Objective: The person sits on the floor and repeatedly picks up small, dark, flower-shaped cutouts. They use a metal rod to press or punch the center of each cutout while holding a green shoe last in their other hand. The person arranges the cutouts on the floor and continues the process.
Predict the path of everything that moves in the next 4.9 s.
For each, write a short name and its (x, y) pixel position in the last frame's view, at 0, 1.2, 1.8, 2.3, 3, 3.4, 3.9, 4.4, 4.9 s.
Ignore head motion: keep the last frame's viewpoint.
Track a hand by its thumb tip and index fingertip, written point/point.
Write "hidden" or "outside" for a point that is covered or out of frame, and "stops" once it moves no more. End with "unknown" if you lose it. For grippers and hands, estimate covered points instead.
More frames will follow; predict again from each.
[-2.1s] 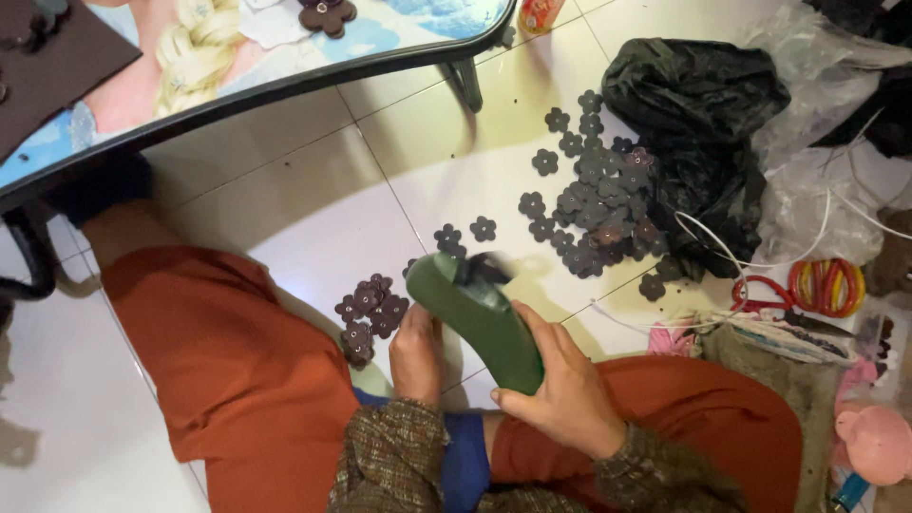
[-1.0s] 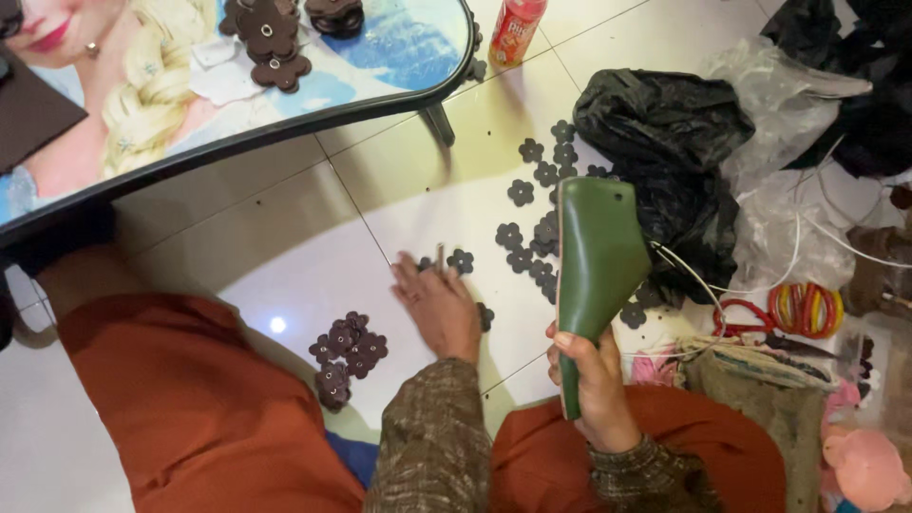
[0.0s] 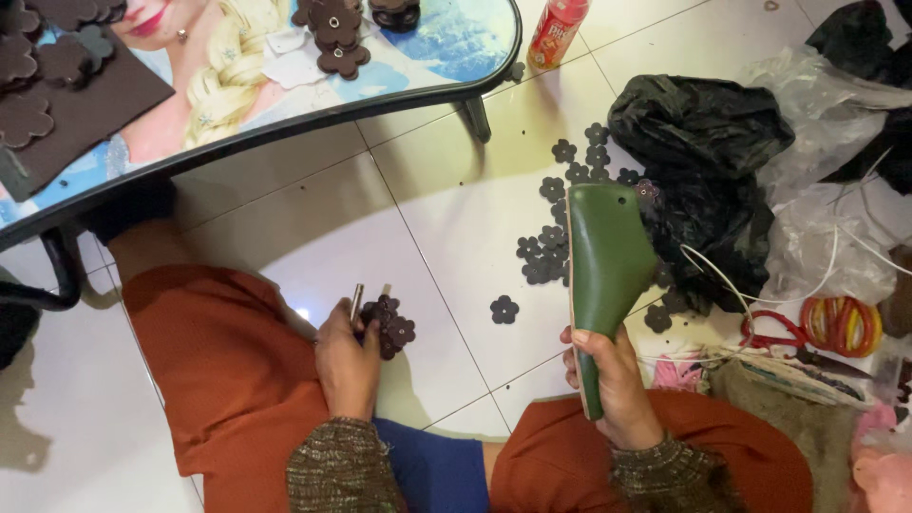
green shoe last: (606, 274) (577, 280) (577, 281) (571, 284) (566, 283) (564, 284) (562, 284) (556, 286) (554, 287)
metal punch rod: (356, 302) (364, 260) (411, 270) (419, 261) (350, 261) (406, 277) (373, 287) (356, 306) (342, 300)
dark flower cutout: hidden hidden (426, 280) (428, 277) (421, 280) (418, 285) (412, 295) (433, 309) (433, 309)
left hand: (371, 323)/(344, 301) (371, 303)/(356, 288) (435, 293)/(407, 296) (431, 284)/(414, 284) (384, 275)/(364, 275) (421, 295)/(405, 295) (401, 295)/(390, 314) (373, 326)/(362, 334) (362, 319)/(353, 330)
right hand: (581, 335)/(578, 316) (557, 336)/(559, 318) (558, 336)/(559, 320) (552, 337)/(556, 322) (549, 337)/(554, 321) (548, 338)/(553, 327) (547, 340)/(549, 325) stops

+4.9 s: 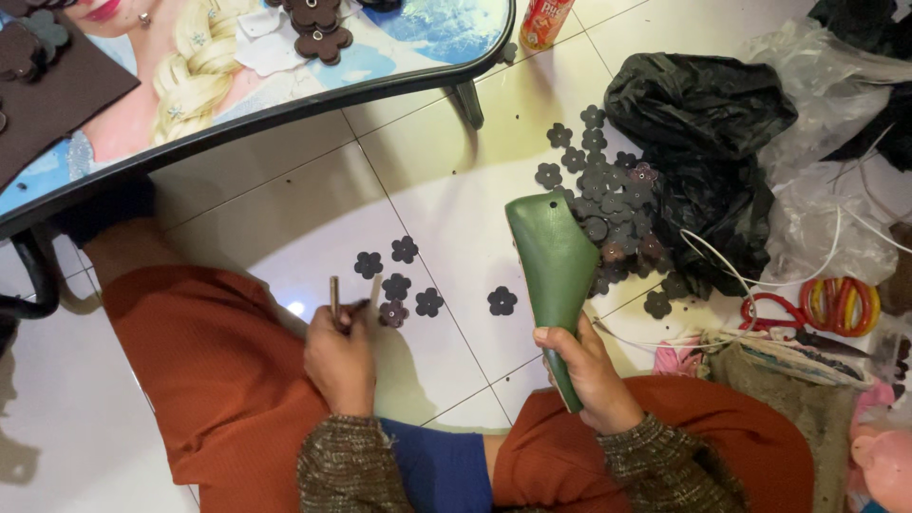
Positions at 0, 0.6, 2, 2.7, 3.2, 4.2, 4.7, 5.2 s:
green shoe last: (553, 276) (551, 277) (548, 278) (546, 279) (525, 286) (466, 335) (533, 288) (527, 287)
metal punch rod: (335, 296) (372, 302) (396, 302) (400, 301) (418, 297) (371, 293) (349, 291) (369, 249)
dark flower cutout: (346, 315) (351, 293) stops
left hand: (356, 314)/(347, 326) (395, 318)/(377, 328) (414, 302)/(414, 293) (418, 301)/(416, 292) (429, 302)/(422, 292) (420, 309)/(421, 295) (382, 285)/(380, 275) (391, 247)/(389, 240)
right hand: (542, 330)/(545, 319) (539, 331)/(543, 320) (538, 333)/(539, 324) (536, 335)/(538, 324) (518, 356)/(531, 306) (490, 400)/(515, 302) (530, 359)/(530, 324) (525, 349)/(523, 325)

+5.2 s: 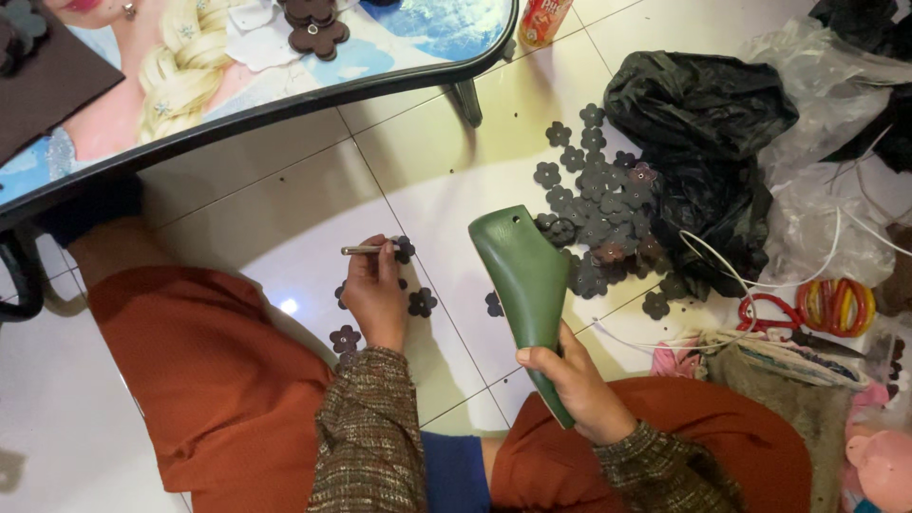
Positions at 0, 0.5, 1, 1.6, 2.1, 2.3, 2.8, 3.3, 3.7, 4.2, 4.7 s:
green shoe last: (526, 288) (521, 290) (516, 290) (513, 288) (512, 289) (511, 289) (496, 291) (453, 269) (464, 273) (509, 259) (498, 263)
metal punch rod: (365, 249) (365, 247) (364, 245) (360, 247) (361, 244) (367, 243) (396, 239) (375, 238) (359, 238) (338, 238) (332, 261)
left hand: (388, 247)/(385, 240) (388, 249)/(385, 243) (386, 247)/(385, 244) (385, 246)/(385, 243) (385, 245)/(386, 243) (388, 246)/(388, 243) (405, 245)/(395, 236) (401, 252)/(395, 235) (400, 257)/(398, 236) (365, 239)/(365, 231) (356, 260)/(351, 252)
right hand: (524, 351)/(521, 326) (518, 354)/(516, 323) (517, 357)/(515, 324) (512, 355)/(514, 324) (512, 354)/(514, 322) (510, 355)/(515, 322) (500, 367)/(525, 294) (463, 351)/(503, 260) (457, 357)/(482, 276) (505, 322)/(510, 291) (492, 318)/(505, 285)

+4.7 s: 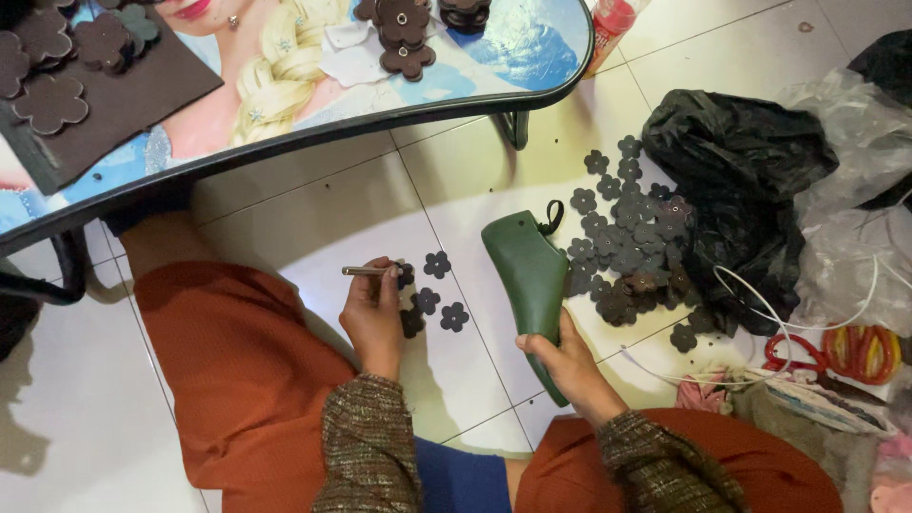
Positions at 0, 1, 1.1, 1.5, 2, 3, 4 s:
green shoe last: (530, 285) (526, 286) (526, 287) (516, 283) (460, 303) (517, 281) (508, 287)
metal punch rod: (368, 271) (367, 275) (369, 274) (391, 263) (392, 274) (393, 297) (400, 298)
left hand: (391, 271)/(386, 263) (389, 273)/(385, 267) (389, 273)/(384, 266) (401, 269)/(395, 268) (402, 276)/(398, 263) (413, 299)/(410, 290) (418, 301)/(413, 290)
right hand: (522, 339)/(534, 307) (518, 341)/(539, 303) (519, 342)/(539, 304) (515, 356)/(544, 297) (475, 383)/(511, 297) (511, 338)/(533, 298) (501, 346)/(536, 293)

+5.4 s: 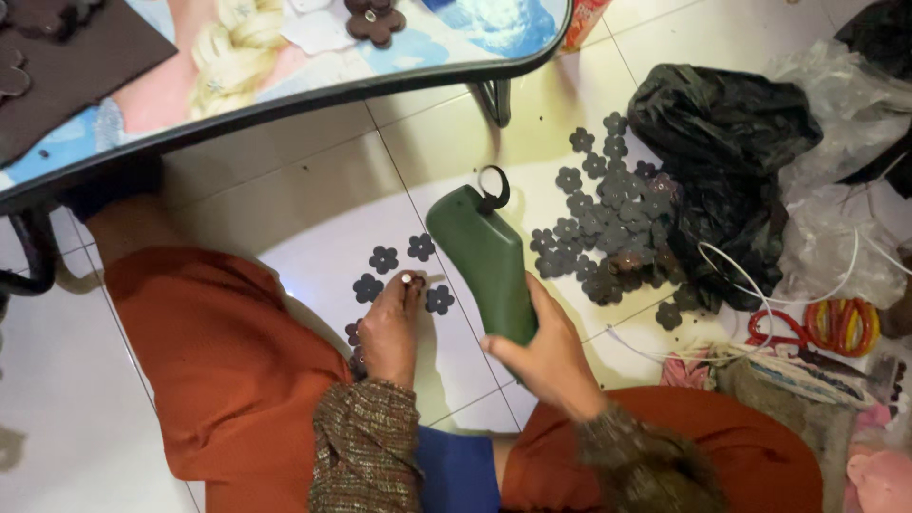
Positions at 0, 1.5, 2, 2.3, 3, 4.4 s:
green shoe last: (487, 268) (510, 275) (509, 273) (507, 273) (508, 273) (411, 316)
metal punch rod: (409, 281) (313, 301) (337, 294) (333, 291) (339, 290) hidden
left hand: (417, 282)/(413, 273) (342, 293)/(337, 284) (361, 289)/(355, 279) (356, 288)/(350, 280) (358, 285)/(354, 279) (363, 289)/(364, 273)
right hand: (488, 340)/(529, 269) (502, 326)/(506, 312) (499, 323)/(505, 310) (498, 323)/(503, 307) (498, 324)/(505, 296) (426, 388)/(456, 286)

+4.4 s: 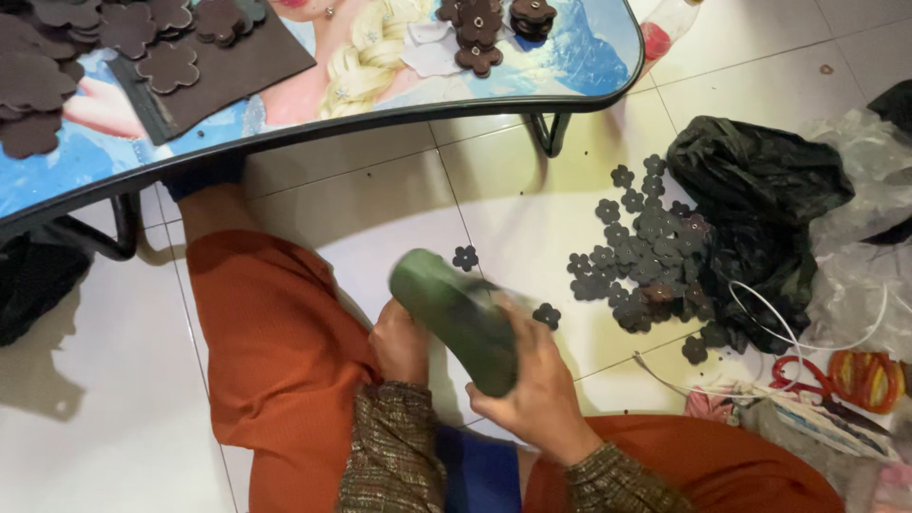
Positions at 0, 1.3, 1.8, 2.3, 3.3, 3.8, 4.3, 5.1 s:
green shoe last: (459, 321) (505, 301) (504, 301) (505, 300) (471, 338) (540, 305) (483, 344) (475, 314)
metal punch rod: hidden (405, 304) (407, 303) (430, 309) (385, 305) (363, 303) (334, 297) (325, 290)
left hand: (408, 294)/(410, 280) (427, 309)/(421, 298) (427, 311)/(423, 302) (438, 310)/(432, 299) (436, 323)/(432, 319) (392, 304)/(392, 303) (362, 301)/(365, 291) (349, 296)/(357, 296)
right hand: (465, 390)/(503, 297) (499, 369)/(545, 301) (499, 371)/(544, 301) (502, 372)/(545, 301) (497, 412)/(519, 321) (534, 373)/(555, 322) (509, 408)/(521, 323) (481, 381)/(514, 299)

